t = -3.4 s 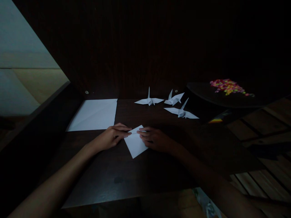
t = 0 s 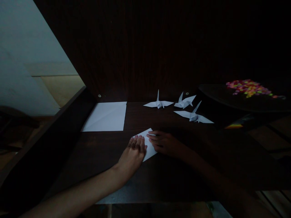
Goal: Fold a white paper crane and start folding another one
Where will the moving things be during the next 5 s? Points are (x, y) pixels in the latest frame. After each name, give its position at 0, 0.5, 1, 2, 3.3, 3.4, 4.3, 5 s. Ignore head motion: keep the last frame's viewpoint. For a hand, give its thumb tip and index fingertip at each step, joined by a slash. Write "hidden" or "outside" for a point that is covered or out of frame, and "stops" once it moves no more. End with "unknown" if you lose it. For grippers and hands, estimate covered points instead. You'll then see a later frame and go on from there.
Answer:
left hand: (144, 148)/(145, 139) (144, 147)/(144, 138) (146, 150)/(148, 138) (148, 150)/(149, 139) (148, 151)/(154, 137) (148, 151)/(154, 137) (147, 153)/(157, 142) (147, 152)/(156, 141)
right hand: (152, 146)/(147, 143) (153, 145)/(147, 142) (153, 145)/(147, 141) (159, 143)/(153, 139) (156, 139)/(151, 136) (156, 139)/(151, 136) (156, 137)/(151, 134) (155, 135)/(150, 133)

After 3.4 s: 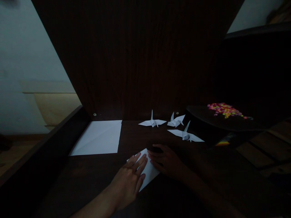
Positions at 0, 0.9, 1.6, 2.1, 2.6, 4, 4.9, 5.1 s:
partly folded white origami paper: (143, 168) (144, 168) (143, 168) (143, 167) (140, 161) (143, 165) stops
left hand: (145, 177)/(150, 160) (144, 179)/(153, 165) (143, 178)/(153, 164) (145, 177)/(152, 161) (144, 171)/(148, 155) (139, 173)/(143, 153) (139, 174)/(147, 158) (138, 174)/(146, 158)
right hand: (152, 162)/(147, 157) (152, 159)/(146, 155) (151, 157)/(146, 154) (151, 154)/(146, 153) (150, 156)/(143, 151) (161, 182)/(148, 162) (159, 169)/(152, 167) (160, 171)/(153, 168)

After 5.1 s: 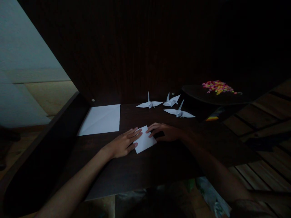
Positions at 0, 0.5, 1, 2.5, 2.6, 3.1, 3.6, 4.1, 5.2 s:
left hand: (138, 145)/(144, 133) (142, 146)/(144, 133) (144, 145)/(144, 132) (147, 143)/(148, 134) (148, 144)/(148, 134) (147, 145)/(149, 137) (148, 147)/(149, 137) (148, 149)/(148, 137) (148, 146)/(149, 140)
right hand: (156, 141)/(150, 139) (147, 134)/(147, 134) (147, 129)/(147, 131) stops

